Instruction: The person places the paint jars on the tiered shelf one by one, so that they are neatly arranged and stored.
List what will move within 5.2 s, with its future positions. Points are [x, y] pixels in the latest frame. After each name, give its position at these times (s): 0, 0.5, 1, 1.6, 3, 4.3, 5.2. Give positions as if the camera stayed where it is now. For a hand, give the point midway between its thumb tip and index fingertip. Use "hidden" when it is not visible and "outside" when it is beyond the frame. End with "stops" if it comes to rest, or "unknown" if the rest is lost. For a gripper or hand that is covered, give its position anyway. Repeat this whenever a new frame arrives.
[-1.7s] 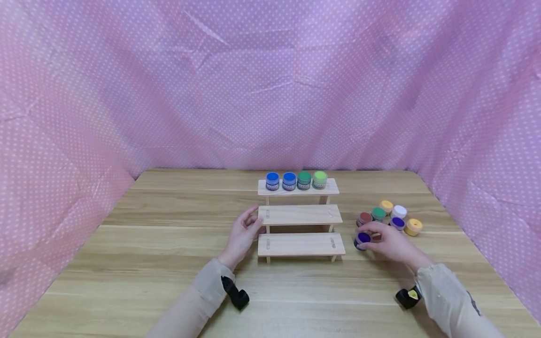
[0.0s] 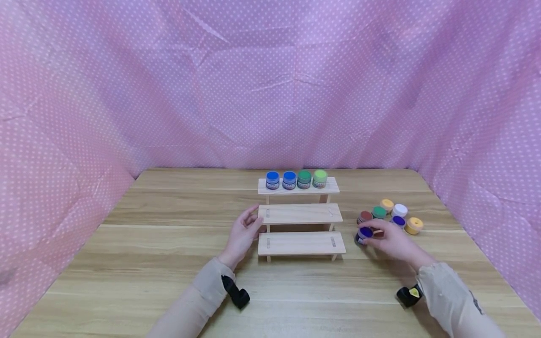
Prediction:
dark purple paint jar: [363, 236] [362, 229] [360, 221] [348, 212] [314, 212] [283, 207] [274, 209]
right hand: [361, 236] [360, 229] [358, 221] [345, 212] [310, 211] [277, 207] [266, 210]

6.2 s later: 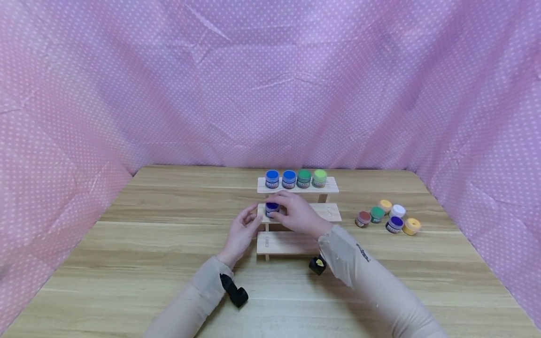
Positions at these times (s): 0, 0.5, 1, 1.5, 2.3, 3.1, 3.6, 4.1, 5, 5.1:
right hand: [264, 209] [265, 209] [275, 203] [288, 202] [317, 203] [347, 205] [358, 211] [361, 213] [357, 216] [358, 216]

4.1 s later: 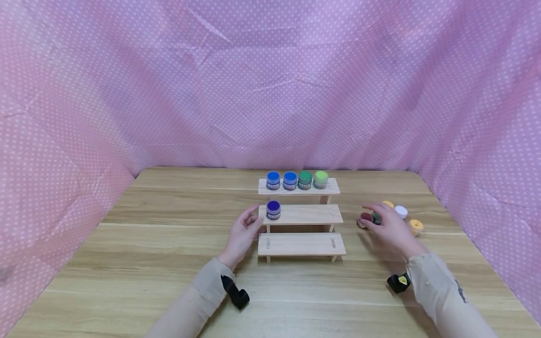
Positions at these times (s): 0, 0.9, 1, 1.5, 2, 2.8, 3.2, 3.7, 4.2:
reddish brown paint jar: [364, 220] [364, 219] [365, 219] [363, 220] [361, 221] [356, 225] [355, 226] [353, 226] [355, 221]
right hand: [363, 214] [360, 218] [360, 218] [361, 219] [360, 222] [354, 226] [354, 226] [350, 226] [351, 222]

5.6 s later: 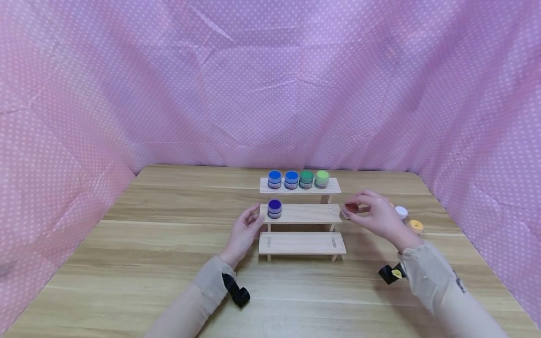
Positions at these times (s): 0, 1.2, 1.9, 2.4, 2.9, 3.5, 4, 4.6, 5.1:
reddish brown paint jar: [348, 211] [314, 206] [295, 210] [292, 211] stops
right hand: [347, 211] [311, 207] [291, 212] [288, 213] [287, 211] stops

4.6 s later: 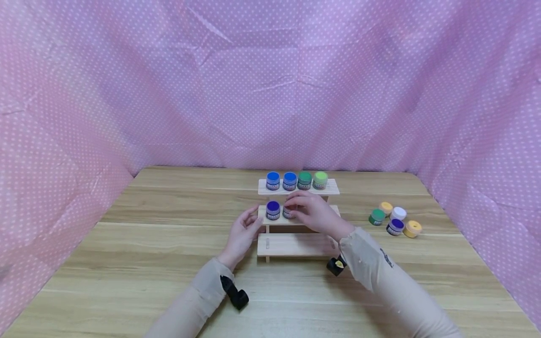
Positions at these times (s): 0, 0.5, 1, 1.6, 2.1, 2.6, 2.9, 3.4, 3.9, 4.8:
right hand: [285, 212] [284, 210] [295, 209] [323, 213] [342, 214] [376, 217] [395, 218] [412, 219] [418, 226] [412, 233]

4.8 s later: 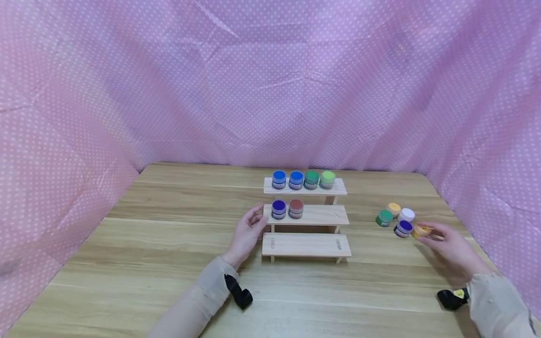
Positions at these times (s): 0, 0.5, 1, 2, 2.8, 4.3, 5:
yellow-orange paint jar: [421, 231] [421, 234] [421, 236] [412, 231] [400, 234] [367, 217] [342, 210]
right hand: [420, 235] [420, 233] [420, 235] [412, 227] [401, 231] [366, 215] [338, 208]

